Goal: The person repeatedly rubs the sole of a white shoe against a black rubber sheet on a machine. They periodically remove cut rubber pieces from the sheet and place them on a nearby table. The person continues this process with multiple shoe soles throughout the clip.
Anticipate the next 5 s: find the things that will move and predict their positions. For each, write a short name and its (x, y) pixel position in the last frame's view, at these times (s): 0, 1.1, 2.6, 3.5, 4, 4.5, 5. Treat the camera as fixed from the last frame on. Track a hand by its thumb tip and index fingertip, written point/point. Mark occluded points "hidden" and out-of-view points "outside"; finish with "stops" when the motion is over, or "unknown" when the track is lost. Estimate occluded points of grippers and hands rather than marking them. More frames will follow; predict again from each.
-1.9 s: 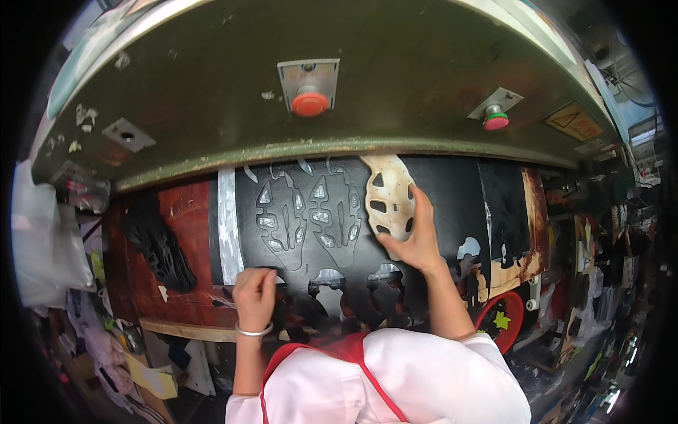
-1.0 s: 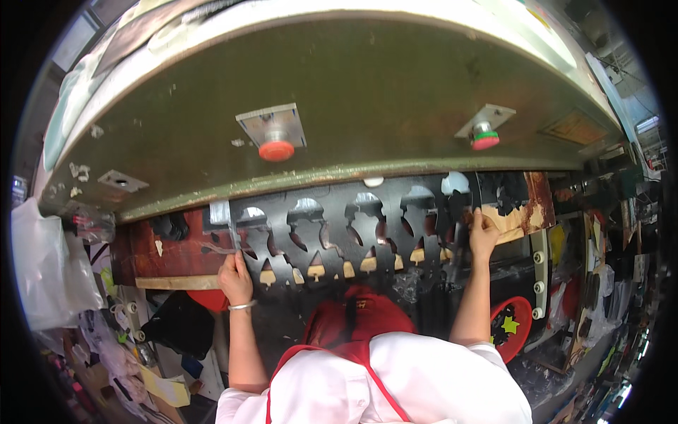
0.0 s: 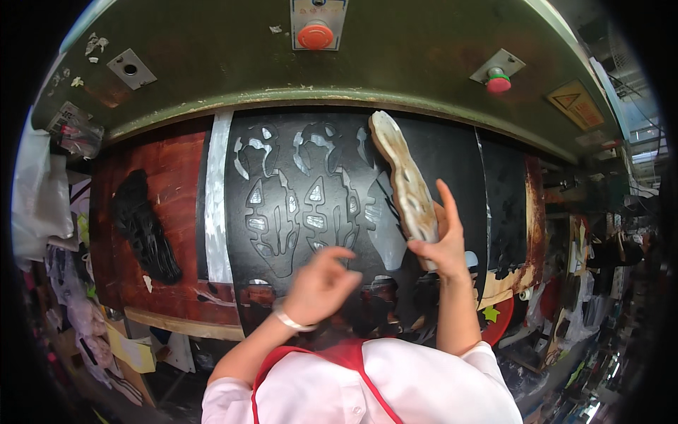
white sole-shaped cutting die: (406, 185) (422, 181) (430, 254) (454, 224) (488, 194) (463, 182) (479, 182)
black rubber sheet: (355, 207) (355, 207) (360, 287) (355, 202) stops
red-brown wooden sliding board: (323, 217) (323, 217) (358, 303) (331, 204) stops
left hand: (355, 277)/(345, 259) (268, 251)/(274, 260) (241, 348)/(242, 339) (449, 271)/(439, 290) (419, 280)/(413, 297) (420, 282)/(412, 301) (428, 160)/(432, 142)
right hand: (410, 245)/(437, 182) (405, 231)/(443, 193) (477, 312)/(477, 312) (464, 268)/(473, 220) (478, 233)/(499, 199) (452, 230)/(478, 194) (464, 232)/(490, 211)

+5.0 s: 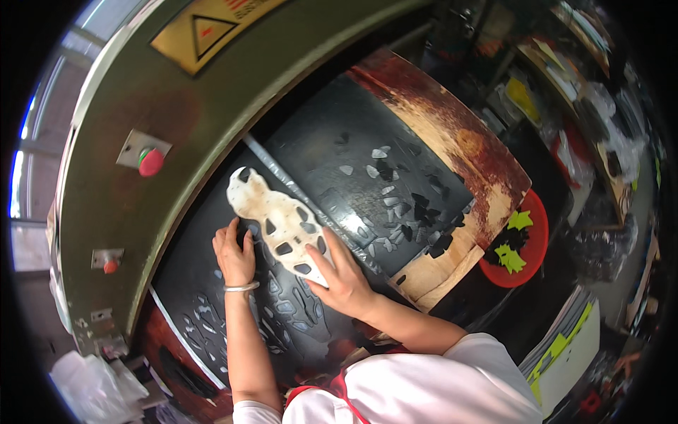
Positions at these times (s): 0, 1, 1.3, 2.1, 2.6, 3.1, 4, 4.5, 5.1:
white sole-shaped cutting die: (282, 223) (296, 252) (293, 263) (256, 242) (227, 225) (227, 225) (237, 181) (385, 155) (444, 248)
black rubber sheet: (260, 286) (260, 286) (295, 306) (272, 263) (271, 244) (270, 259) (263, 249) stops
red-brown wooden sliding board: (307, 244) (307, 244) (291, 322) (262, 268) (257, 261) (280, 256) (305, 223) stops
bunch of black cut rubber pieces: hidden hidden hidden hidden hidden hidden (253, 212) (257, 192) (265, 270)
left hand: (247, 236)/(235, 220) (224, 376)/(215, 371) (246, 393)/(244, 390) (194, 329)/(196, 327) (195, 332)/(202, 334) (203, 358)/(209, 357) (272, 228)/(301, 252) (283, 261)/(273, 235) (99, 260)/(105, 235)
right hand: (310, 281)/(311, 245) (317, 290)/(320, 255) (308, 293)/(300, 271) (180, 229)/(175, 182) (301, 195)/(315, 202) (306, 246)/(308, 204) (275, 184)/(279, 162) (386, 209)/(404, 166) (339, 312)/(339, 302)

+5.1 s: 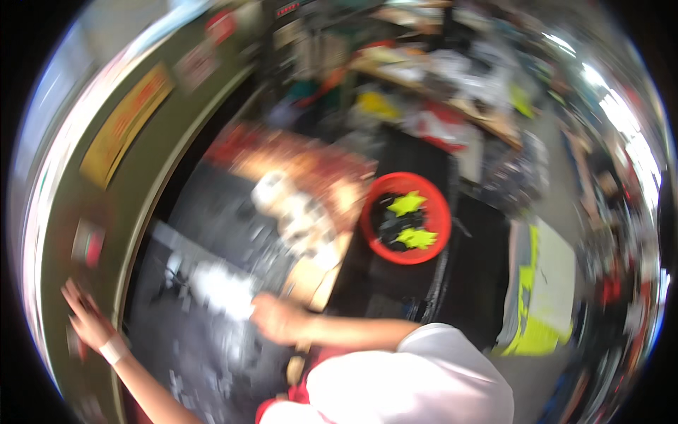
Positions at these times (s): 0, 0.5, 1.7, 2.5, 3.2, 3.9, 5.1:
black rubber sheet: (201, 329) (201, 329) (201, 329) (201, 329) (234, 330) (219, 356) outside
bunch of black cut rubber pieces: (205, 291) (223, 329) (223, 323) (225, 363) (173, 393) (156, 398) outside
left hand: (65, 295)/(68, 279) (238, 375)/(235, 361) (248, 357)/(248, 353) (282, 408)/(266, 400) (121, 421)/(118, 413) unknown
right hand: (258, 321)/(255, 313) (281, 375)/(269, 354) (281, 333)/(273, 338) (271, 390)/(274, 393) (284, 418)/(281, 412) outside/(275, 421) outside

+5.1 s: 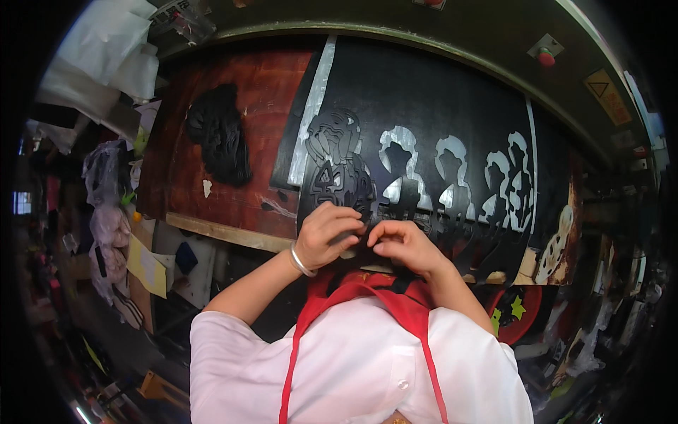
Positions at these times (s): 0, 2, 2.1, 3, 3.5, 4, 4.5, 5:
white sole-shaped cutting die: (555, 248) (555, 248) (555, 248) (555, 248) (555, 248) (555, 248) (555, 248) (564, 221)
black rubber sheet: (424, 159) (429, 149) (430, 149) (426, 154) (423, 152) (421, 169) (459, 149) (435, 146)
bunch of black cut rubber pieces: (341, 170) (204, 69) (196, 66) (229, 130) stops
left hand: (357, 239)/(355, 222) (74, 58)/(120, 31) unknown
right hand: (380, 251)/(376, 249) (359, 225)/(372, 234) (358, 230)/(372, 237) (422, 228)/(422, 238) (528, 240)/(530, 240) (531, 250)/(529, 246) (518, 254)/(515, 253) (536, 243)/(564, 235)

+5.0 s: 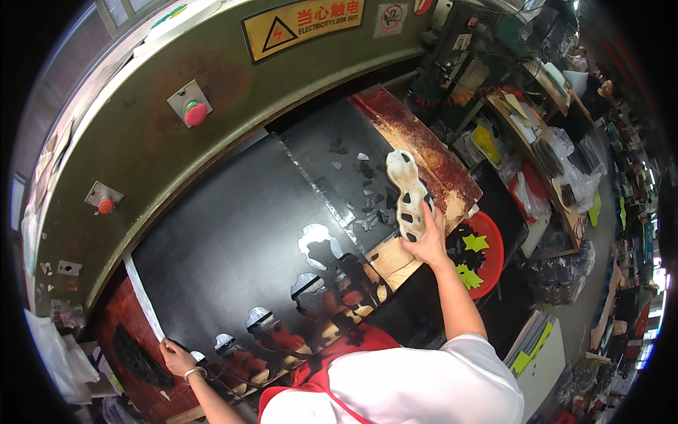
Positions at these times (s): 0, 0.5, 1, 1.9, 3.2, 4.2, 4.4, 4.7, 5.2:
white sole-shaped cutting die: (409, 196) (417, 212) (407, 217) (185, 305) (166, 256) (185, 290) (190, 279) (192, 261) (217, 260)
black rubber sheet: (249, 260) (247, 257) (248, 267) (211, 315) (199, 268) (202, 301) (190, 292) stops
red-brown wooden sliding board: (275, 249) (275, 249) (275, 249) (275, 249) (177, 297) (191, 315) stops
left hand: (165, 339)/(163, 338) (164, 338)/(161, 338) (169, 341)/(166, 339) (182, 351)/(175, 345) (165, 306)/(165, 311) (188, 347)/(177, 340) (187, 344)/(177, 340) (207, 326)/(188, 316) (204, 333)/(187, 319)
right hand: (405, 239)/(427, 201) (455, 228)/(413, 217) (436, 224)/(408, 205) (206, 346)/(197, 305) (295, 163)/(309, 143) (196, 337)/(174, 298) (181, 324)/(178, 277) (177, 305)/(177, 265) (214, 313)/(195, 275)

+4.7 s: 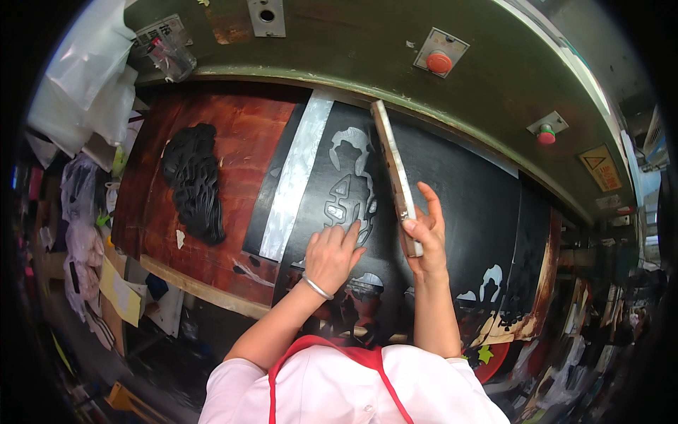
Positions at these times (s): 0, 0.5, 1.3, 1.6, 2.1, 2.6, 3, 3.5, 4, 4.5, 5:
white sole-shaped cutting die: (397, 178) (402, 197) (406, 167) (406, 167) (406, 167) (407, 187) (441, 193) (455, 203) (423, 189) stops
black rubber sheet: (408, 217) (408, 217) (407, 240) (423, 194) (431, 211) (428, 223) (428, 223) (428, 223) (428, 223) (433, 191) (477, 249)
red-brown wooden sliding board: (350, 212) (350, 212) (382, 237) (400, 192) (411, 204) (403, 221) (403, 221) (403, 221) (403, 221) (427, 198) (493, 247)
left hand: (362, 249)/(358, 223) (350, 249)/(352, 223) (298, 211)/(292, 218) (308, 163)/(303, 171) (293, 206)/(289, 214) (329, 239)/(332, 227) (418, 256)/(401, 255) (410, 267)/(405, 263) (244, 224)/(242, 215) (288, 168)/(283, 177) (399, 223)/(394, 212)
right hand: (404, 226)/(419, 184) (386, 249)/(422, 211) (537, 218)/(565, 240) (527, 209)/(549, 219) (521, 258)/(523, 257) (393, 242)/(434, 204) (458, 239)/(466, 205) (442, 248)/(478, 224) (498, 207)/(531, 204) (532, 159)/(570, 175) (521, 251)/(516, 256)

